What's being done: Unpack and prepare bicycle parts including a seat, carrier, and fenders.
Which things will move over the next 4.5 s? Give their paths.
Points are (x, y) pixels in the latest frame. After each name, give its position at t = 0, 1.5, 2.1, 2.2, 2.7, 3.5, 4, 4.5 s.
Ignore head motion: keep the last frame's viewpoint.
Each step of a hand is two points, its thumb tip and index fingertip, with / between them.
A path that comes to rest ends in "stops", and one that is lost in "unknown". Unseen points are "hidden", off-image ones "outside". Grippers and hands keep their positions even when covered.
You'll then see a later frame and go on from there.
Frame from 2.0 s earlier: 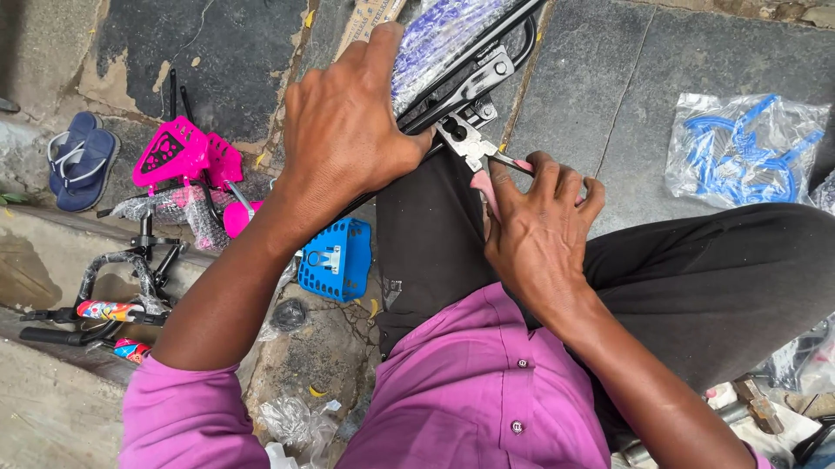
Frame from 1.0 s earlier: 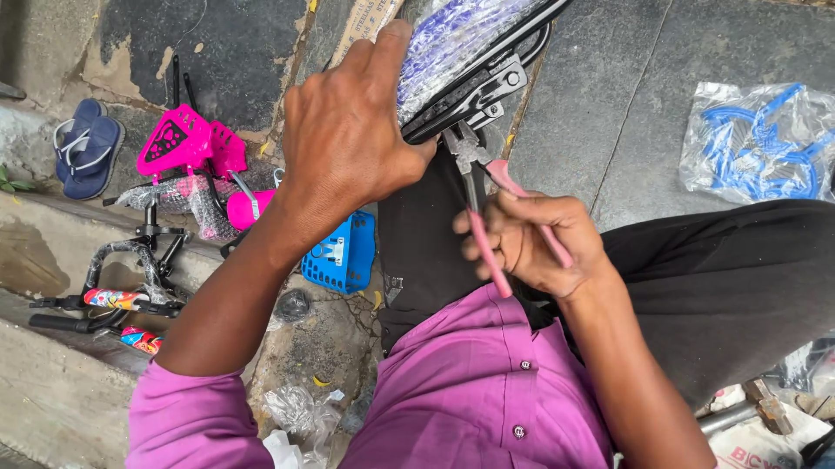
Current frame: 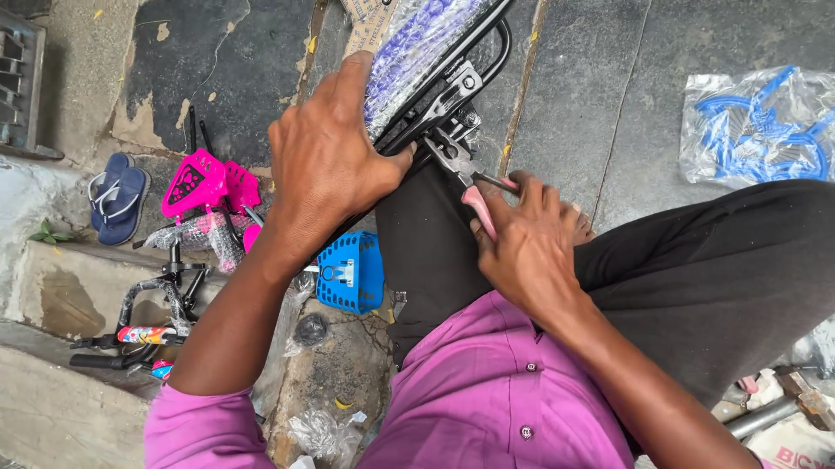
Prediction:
bubble-wrapped seat with black carrier frame: (428, 68) (435, 85) (448, 90) (448, 89) (547, 37) (562, 94) (614, 124) (612, 127)
pink-handled pliers: (470, 182) (472, 174) (474, 211) (475, 210) (703, 116) (656, 121) (685, 164) (673, 213)
left hand: (409, 148)/(361, 52) (416, 147)/(375, 55) (407, 169)/(380, 68) (402, 172)/(377, 68) (464, 168)/(412, 56) (542, 107)/(522, 77) (629, 151)/(597, 124) (628, 159)/(603, 129)
right hand: (471, 233)/(479, 194) (495, 218)/(488, 174) (482, 250)/(453, 249) (490, 248)/(446, 246) (682, 124)/(644, 118) (626, 135)/(618, 141) (680, 221)/(697, 175) (696, 237)/(717, 203)

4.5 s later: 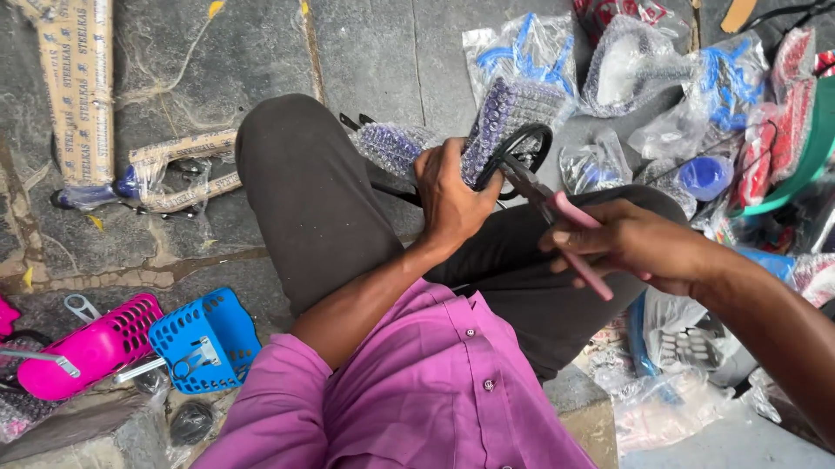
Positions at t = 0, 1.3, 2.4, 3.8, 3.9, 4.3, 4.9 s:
bubble-wrapped seat with black carrier frame: (483, 143) (489, 148) (495, 154) (436, 131) (457, 136) (462, 158) (466, 74)
pink-handled pliers: (555, 215) (552, 200) (559, 211) (564, 178) (562, 204) (567, 197) (585, 185)
left hand: (504, 170)/(476, 147) (509, 177)/(482, 150) (512, 183)/(486, 155) (455, 164)/(411, 136) (473, 165)/(426, 135) (495, 181)/(452, 151) (504, 102)/(457, 54)
right hand: (579, 234)/(582, 199) (561, 245)/(573, 220) (564, 248)/(583, 246) (551, 213)/(542, 196) (558, 243)/(543, 214) (586, 227)/(588, 200) (574, 234)/(572, 208)

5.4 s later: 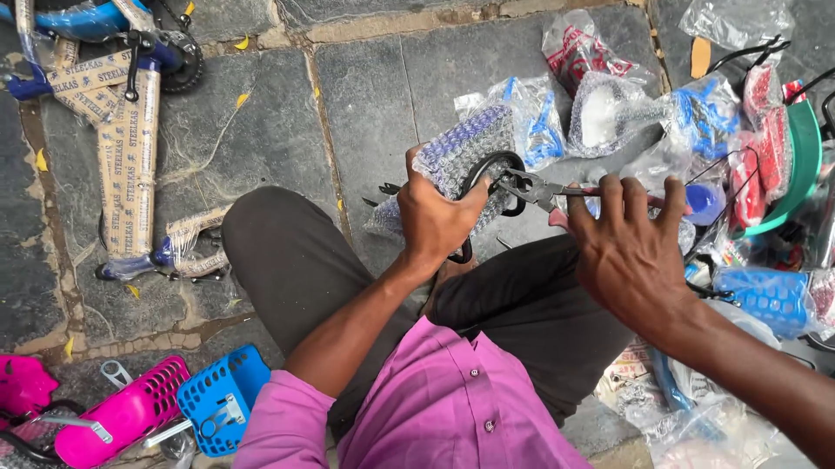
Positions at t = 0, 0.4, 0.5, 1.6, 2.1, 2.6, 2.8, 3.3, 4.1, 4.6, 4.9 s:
bubble-wrapped seat with black carrier frame: (457, 167) (453, 164) (454, 155) (435, 158) stops
pink-handled pliers: (558, 198) (561, 234) (570, 229) (516, 198) (514, 205) (518, 224) (522, 206) (518, 221) stops
left hand: (483, 175)/(443, 147) (483, 182)/(441, 139) (480, 180)/(439, 132) (468, 176)/(433, 141) stops
right hand: (589, 232)/(579, 193) (573, 246)/(575, 249) (569, 253)/(558, 259) (538, 227)/(541, 210) (526, 238)/(532, 212) (517, 246)/(516, 239) (528, 244)/(529, 218) (521, 246)/(527, 224) (519, 247)/(513, 241) (523, 236)/(527, 235) (516, 251)/(522, 232)

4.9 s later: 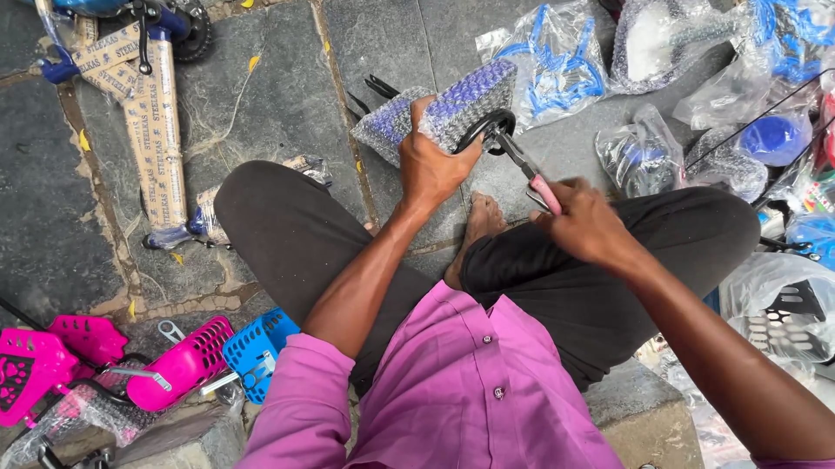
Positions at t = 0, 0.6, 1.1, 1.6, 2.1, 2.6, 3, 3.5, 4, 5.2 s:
bubble-wrapped seat with black carrier frame: (446, 115) (445, 112) (446, 117) (440, 113) (448, 114) (446, 116) (434, 112) (440, 115) (440, 119) (397, 104)
pink-handled pliers: (535, 180) (539, 180) (533, 162) (530, 168) (535, 181) (531, 167) (530, 162) (529, 160) (518, 189) (501, 219)
left hand: (479, 134)/(446, 100) (480, 133)/(446, 99) (480, 137)/(446, 102) (476, 133)/(443, 101) (478, 135)/(445, 101) (475, 137)/(443, 103) (471, 131)/(436, 101) (471, 137)/(439, 104) (472, 142)/(438, 109) (410, 117)/(364, 79)
right hand: (538, 211)/(546, 189) (542, 214)/(546, 192) (547, 187)/(559, 165) (528, 207)/(535, 182) (531, 200)/(533, 203) (545, 192)/(552, 176) (532, 203)/(542, 175) (544, 191)/(547, 167) (519, 212)/(522, 207) (503, 199)/(499, 218)

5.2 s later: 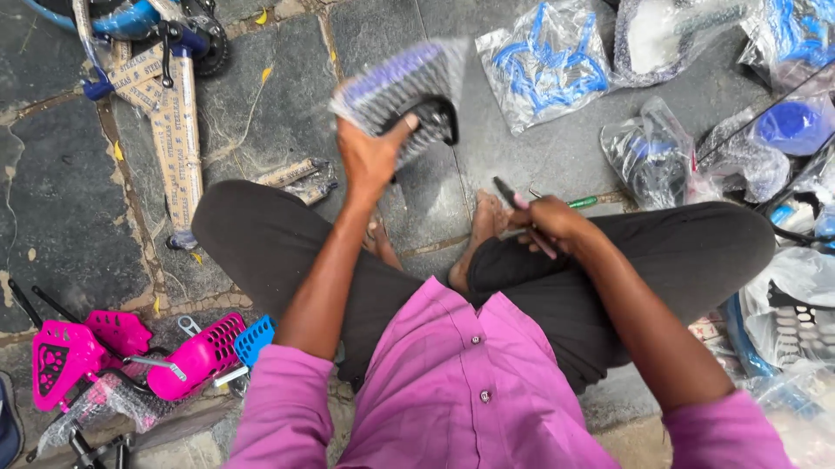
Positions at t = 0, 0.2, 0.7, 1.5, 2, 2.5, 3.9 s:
bubble-wrapped seat with black carrier frame: (402, 102) (330, 80) (329, 22) (401, 33) (403, 30) (422, 24) (406, 6)
pink-handled pliers: (522, 215) (542, 188) (593, 118) stops
blue and black bat-shaped plastic guards: (551, 68) (551, 68) (551, 68) (551, 68) (551, 68) (570, 52) (530, 91)
clear plastic bag: (545, 64) (545, 64) (545, 64) (545, 64) (545, 64) (569, 47) (527, 85)
left hand: (414, 115)/(369, 79) (323, 81)/(284, 54) (164, 36)/outside (425, 45)/(407, 4) (426, 49)/(422, 9) (431, 52)/(417, 12) (510, 71)/(498, 77)
right hand: (515, 194)/(511, 215) (522, 151)/(545, 131) outside (440, 116)/(439, 137) (423, 136)/(426, 158) (556, 98)/(573, 98) (561, 55)/(569, 49)

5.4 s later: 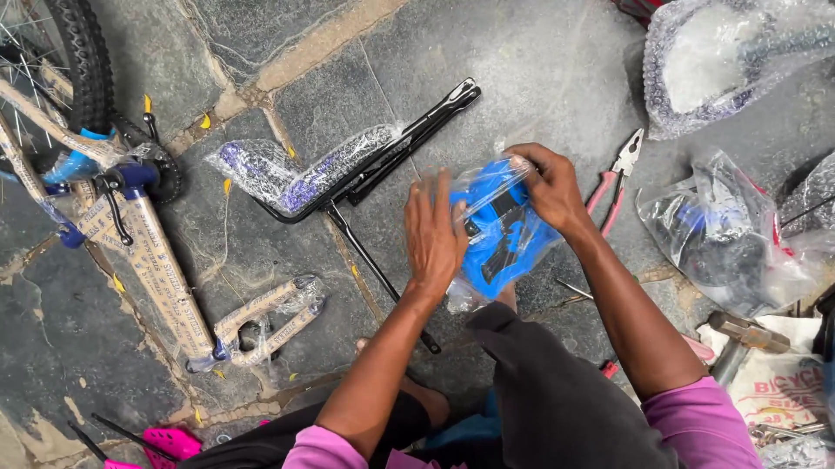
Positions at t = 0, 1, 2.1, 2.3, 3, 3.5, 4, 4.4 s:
blue and black bat-shaped plastic guards: (502, 228) (487, 226) (534, 170) (591, 206) (607, 232) stops
clear plastic bag: (500, 228) (461, 228) (515, 152) (481, 166) (469, 174) (561, 155) (598, 284) hidden
left hand: (453, 218)/(431, 173) (410, 199)/(433, 202) (500, 220)/(508, 215) (416, 197)/(424, 207) (444, 226)/(435, 228) (450, 192)/(452, 182) (452, 278)/(463, 273) (408, 270)/(412, 263)
right hand: (513, 164)/(510, 154) (532, 205)/(517, 194) (621, 181)/(607, 171) (664, 186)/(665, 180) (501, 220)/(491, 189) (621, 150)/(621, 162) (495, 254)/(497, 234) (443, 244)/(451, 233)

